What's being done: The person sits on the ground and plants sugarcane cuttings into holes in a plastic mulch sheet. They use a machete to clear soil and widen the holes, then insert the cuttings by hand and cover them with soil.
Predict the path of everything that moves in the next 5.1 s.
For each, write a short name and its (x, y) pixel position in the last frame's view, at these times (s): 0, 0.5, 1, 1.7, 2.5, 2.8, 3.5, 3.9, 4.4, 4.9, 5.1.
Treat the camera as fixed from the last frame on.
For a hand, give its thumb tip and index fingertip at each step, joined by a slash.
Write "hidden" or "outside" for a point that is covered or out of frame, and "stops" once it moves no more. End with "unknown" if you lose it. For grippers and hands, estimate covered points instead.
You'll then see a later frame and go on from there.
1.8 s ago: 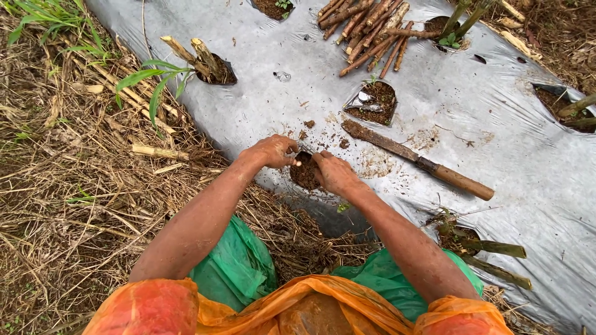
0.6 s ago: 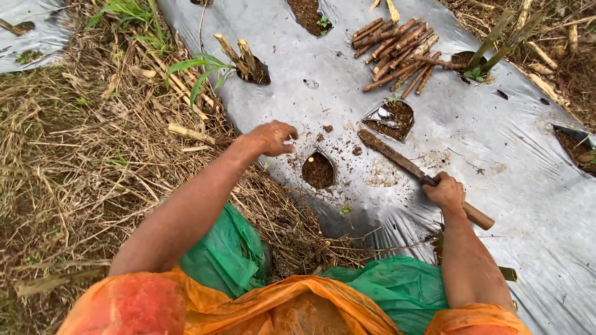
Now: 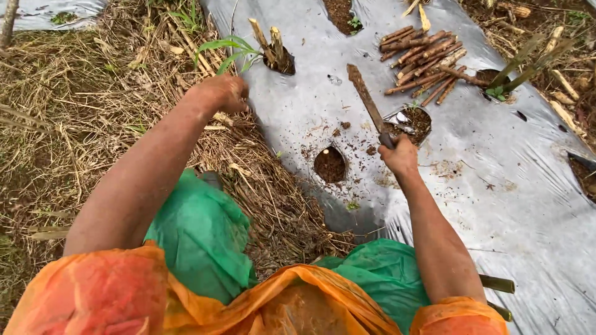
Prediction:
machete with wooden handle: (382, 132) (317, 104) (302, 98) (320, 85) (306, 68) stops
green long-leaved plant shoot: (233, 49) (233, 49) (233, 49) (243, 51) (251, 72) (247, 66) (250, 68) (243, 61) (207, 11) (215, 36) (218, 31)
left hand: (252, 108)/(245, 100) (251, 80)/(246, 80) (254, 71)/(254, 74) (271, 61)/(270, 66) (272, 78)/(276, 65) (279, 75)/(276, 79) (274, 82)/(273, 75) (268, 75)/(266, 72) (244, 30)/(246, 31) (246, 75)/(247, 75) (248, 79)/(247, 81)
right hand: (377, 152)/(388, 147) (309, 119)/(320, 120) (295, 108)/(308, 108) (311, 93)/(323, 92) (276, 86)/(293, 74) (274, 83)/(285, 74) (273, 82)/(284, 74) (272, 82)/(282, 74) (272, 87)/(285, 76) (246, 82)/(250, 76) (245, 85)/(245, 86)

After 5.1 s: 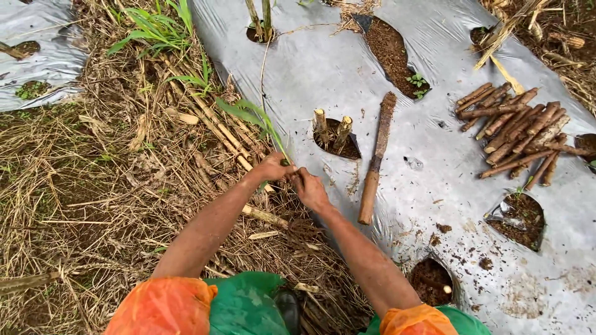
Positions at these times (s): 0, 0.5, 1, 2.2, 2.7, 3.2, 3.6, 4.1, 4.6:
green long-leaved plant shoot: (261, 124) (264, 126) (266, 121) (266, 125) (264, 120) (271, 117) (287, 114) (272, 114) (257, 142)
left hand: (295, 168)/(292, 167) (296, 162)/(291, 158) (297, 158)/(296, 157) (302, 160)/(301, 158) (299, 160)/(298, 158) (303, 157)/(298, 156) (297, 153)/(297, 155) (303, 153)/(298, 155) (313, 161)/(308, 162)
right hand: (296, 180)/(295, 180) (303, 175)/(301, 180) (308, 170)/(305, 175) (312, 168)/(314, 171) (310, 169)/(312, 176) (305, 168)/(306, 176) (300, 173)/(297, 177) (308, 172)/(304, 177) (324, 164)/(317, 168)

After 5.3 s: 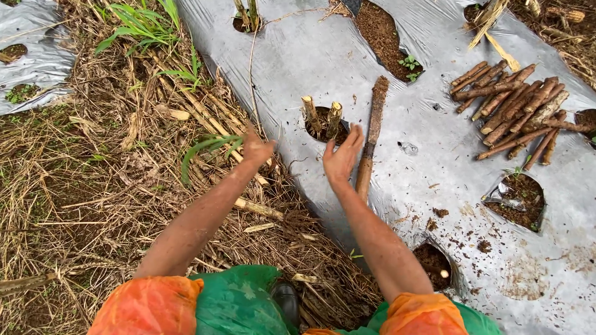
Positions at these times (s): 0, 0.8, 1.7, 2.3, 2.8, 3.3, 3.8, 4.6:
left hand: (274, 143)/(250, 121) (319, 112)/(310, 106) (317, 113)/(310, 109) (317, 114)/(313, 109) (318, 115)/(311, 111) (318, 115)/(312, 111) (319, 118)/(317, 117) (323, 119)/(319, 119)
right hand: (333, 141)/(349, 123) (329, 122)/(343, 111) (330, 128)/(337, 118) (329, 128)/(339, 118) (326, 121)/(340, 115) (325, 120)/(328, 118) (324, 119)/(326, 125) (328, 123)/(329, 129)

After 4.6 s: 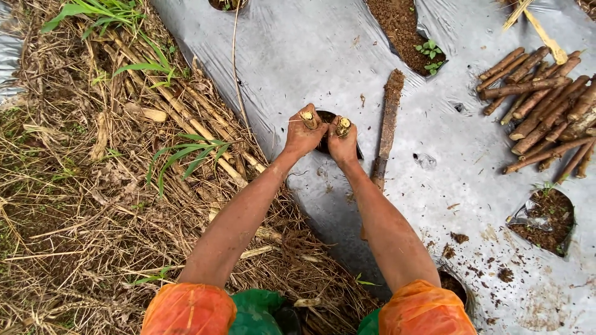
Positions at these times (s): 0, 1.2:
left hand: (325, 123)/(320, 123) (315, 118)/(309, 112)

